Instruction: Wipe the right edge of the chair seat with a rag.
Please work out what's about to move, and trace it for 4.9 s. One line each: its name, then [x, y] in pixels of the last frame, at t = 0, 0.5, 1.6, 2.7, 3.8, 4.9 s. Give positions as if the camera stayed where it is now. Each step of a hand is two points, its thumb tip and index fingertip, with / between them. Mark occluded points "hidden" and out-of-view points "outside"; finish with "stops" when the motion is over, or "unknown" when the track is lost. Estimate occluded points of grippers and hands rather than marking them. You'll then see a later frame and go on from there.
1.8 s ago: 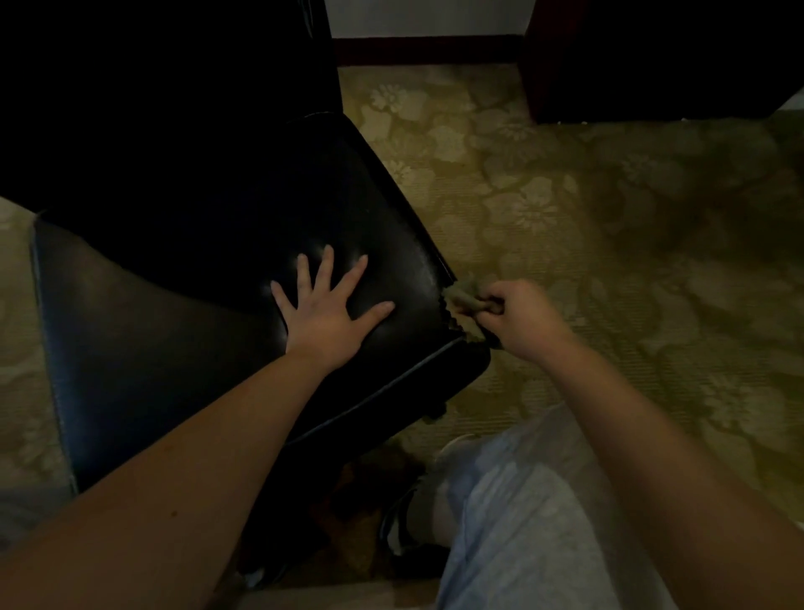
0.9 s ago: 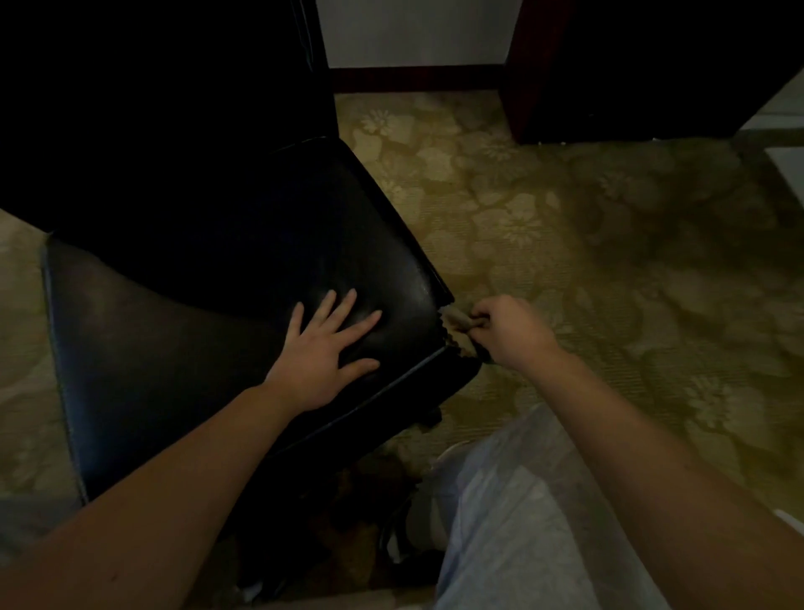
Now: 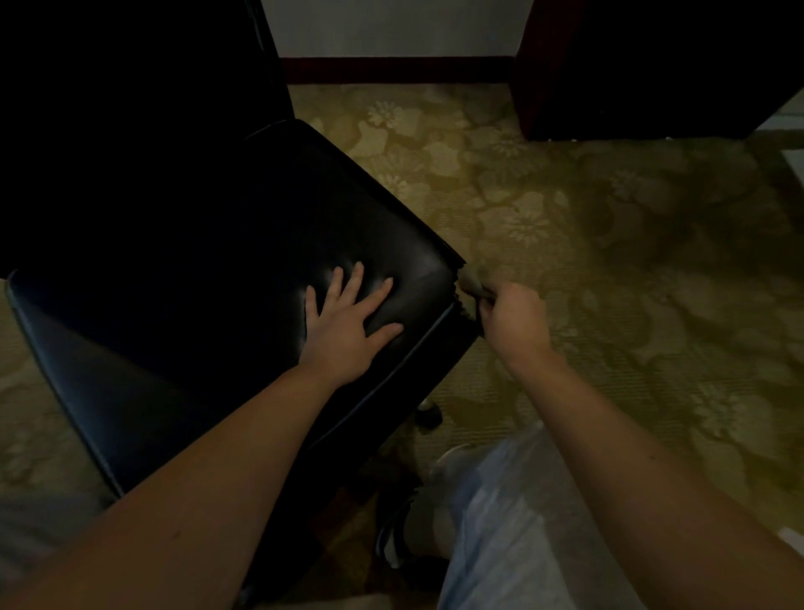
olive green rag: [471, 288] [469, 280] [447, 297] [448, 292] [451, 266] [443, 239]
left hand: [398, 322]/[391, 276] [398, 320]/[389, 274] [397, 323]/[389, 277] [399, 315]/[390, 270] [348, 357]/[357, 310] [362, 336]/[365, 293]
right hand: [483, 295]/[478, 288] [485, 289]/[476, 286] [462, 309]/[454, 296] [463, 305]/[456, 290] [463, 281]/[456, 264] [459, 251]/[451, 238]

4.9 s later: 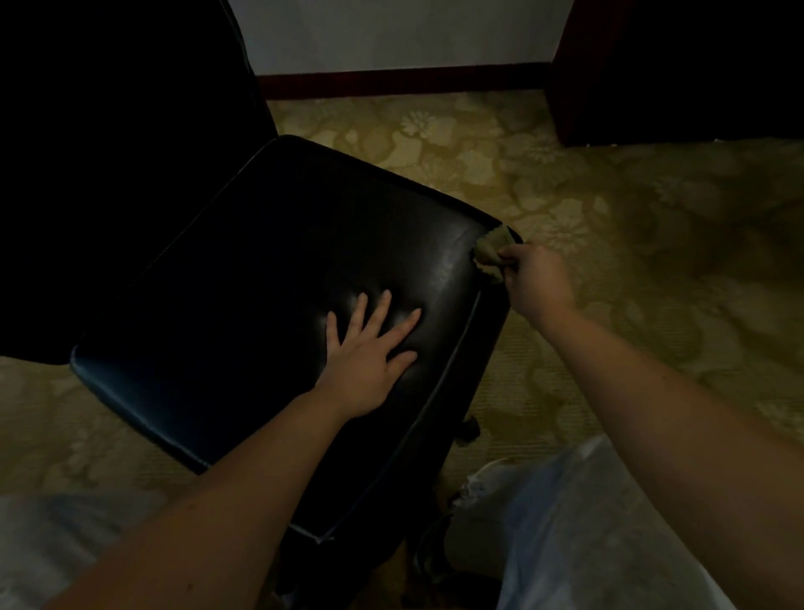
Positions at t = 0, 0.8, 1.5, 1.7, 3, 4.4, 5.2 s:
olive green rag: [492, 252] [485, 288] [477, 273] [482, 262] [467, 290] [473, 280] [465, 295]
left hand: [413, 350]/[416, 306] [412, 351]/[417, 307] [418, 343]/[419, 301] [417, 343]/[419, 300] [420, 338]/[422, 296] [422, 330]/[421, 289] [426, 318]/[422, 280]
right hand: [509, 264]/[500, 250] [502, 307]/[491, 291] [495, 284]/[484, 271] [496, 273]/[487, 262] [483, 303]/[469, 293] [485, 292]/[474, 284] [480, 312]/[468, 300]

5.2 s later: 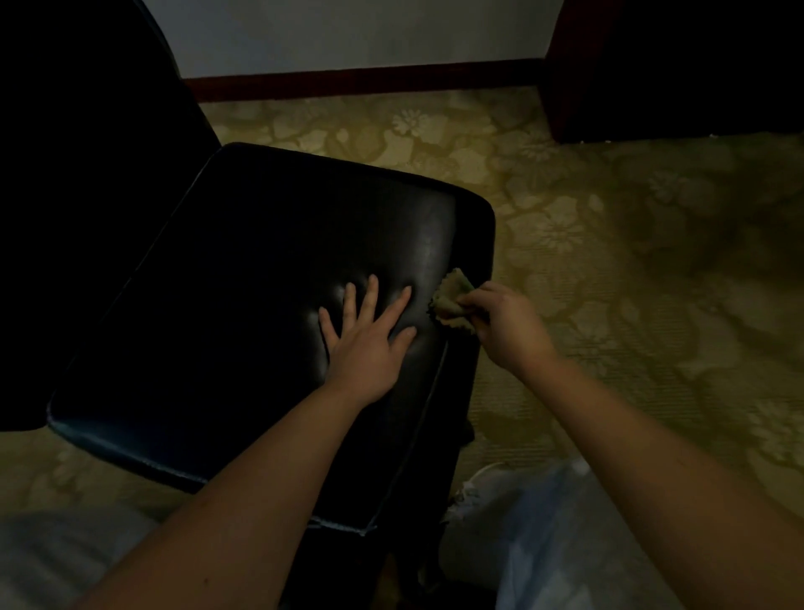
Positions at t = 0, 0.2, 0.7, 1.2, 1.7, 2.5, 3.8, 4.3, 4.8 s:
olive green rag: [452, 299] [454, 287] [448, 291] [444, 320] [443, 324] [436, 307] [441, 299] [444, 298] [447, 308]
black leather swivel chair: [284, 321] [284, 320] [283, 321] [275, 326] [272, 327] [268, 323] [272, 320] stops
left hand: [412, 324]/[407, 284] [413, 321]/[406, 280] [410, 332]/[410, 289] [386, 390]/[396, 341] [383, 377]/[399, 332] [396, 357]/[403, 312] [401, 350]/[407, 306] stops
right hand: [468, 316]/[456, 304] [469, 306]/[457, 291] [468, 312]/[457, 294] [462, 338]/[451, 321] [462, 344]/[448, 331] [458, 326]/[443, 311] [460, 317]/[451, 304] [458, 318]/[453, 308] [465, 327]/[459, 316]

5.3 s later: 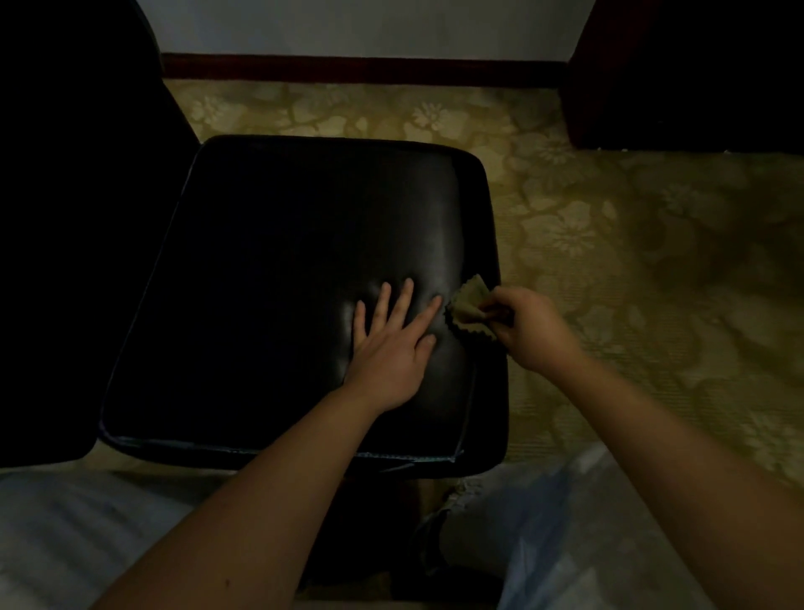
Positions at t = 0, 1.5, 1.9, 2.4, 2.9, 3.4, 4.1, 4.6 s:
olive green rag: [471, 307] [476, 296] [480, 318] [479, 320] [480, 319] [484, 336] [478, 337] [473, 342]
left hand: [432, 332]/[437, 291] [436, 369]/[437, 319] [431, 368]/[437, 319] [430, 366]/[437, 317] [436, 360]/[439, 310] [437, 358]/[440, 309] [438, 358]/[439, 308] [440, 365]/[438, 309]
right hand: [488, 325]/[480, 312] [496, 311]/[486, 299] [497, 335]/[488, 323] [497, 336]/[486, 324] [500, 336]/[490, 328] [505, 349]/[493, 340] [500, 344]/[488, 332] [495, 352]/[481, 338]

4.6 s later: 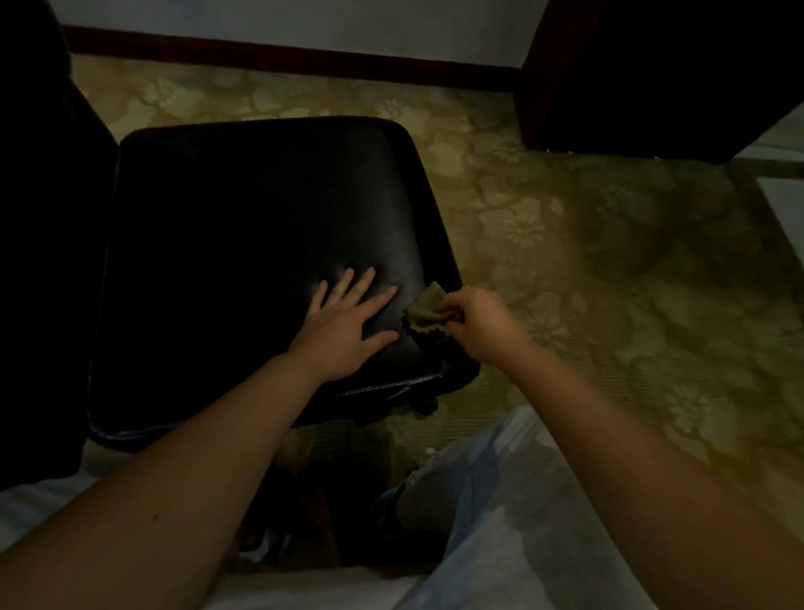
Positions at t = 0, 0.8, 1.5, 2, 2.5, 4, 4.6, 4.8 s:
olive green rag: [427, 312] [439, 307] [451, 316] [452, 314] [453, 318] [452, 323] [438, 332] [429, 342]
left hand: [396, 330]/[395, 281] [370, 346]/[373, 300] [377, 336]/[377, 292] [381, 333]/[381, 290] [384, 327]/[383, 286] [316, 346]/[307, 300] stops
right hand: [446, 320]/[434, 308] [456, 317]/[450, 310] [467, 327]/[458, 318] [469, 324]/[459, 314] [469, 328]/[459, 320] [466, 335]/[453, 326] [457, 347]/[446, 338] [450, 358]/[436, 347]

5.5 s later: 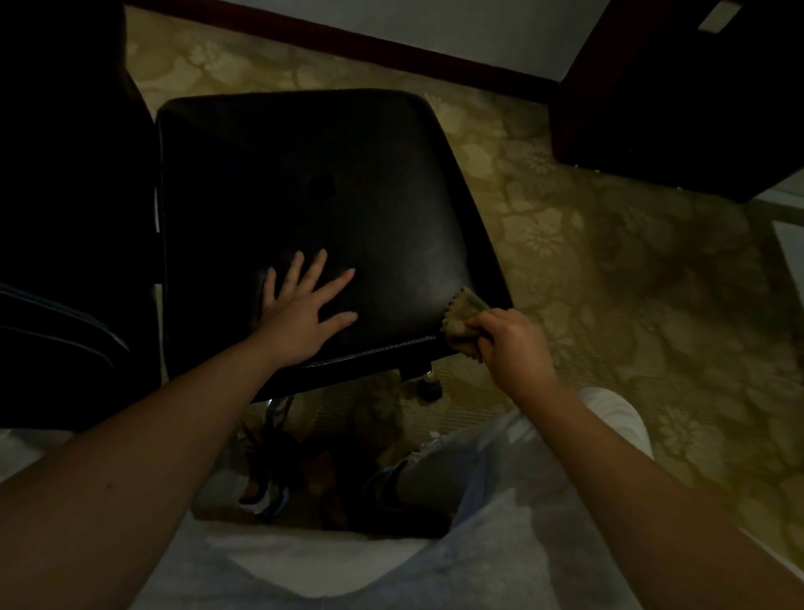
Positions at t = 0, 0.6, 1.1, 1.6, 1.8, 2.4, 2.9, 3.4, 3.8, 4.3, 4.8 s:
olive green rag: [464, 322] [451, 327] [445, 332] [440, 331] [426, 333] [426, 335] [399, 333] [414, 331] [401, 330] stops
right hand: [484, 342]/[469, 328] [471, 353]/[456, 342] [462, 353]/[447, 343] [460, 352]/[445, 337] [446, 351]/[432, 341] [450, 352]/[432, 336] [420, 361]/[404, 342] [437, 354]/[421, 336] [420, 357]/[405, 338] stops

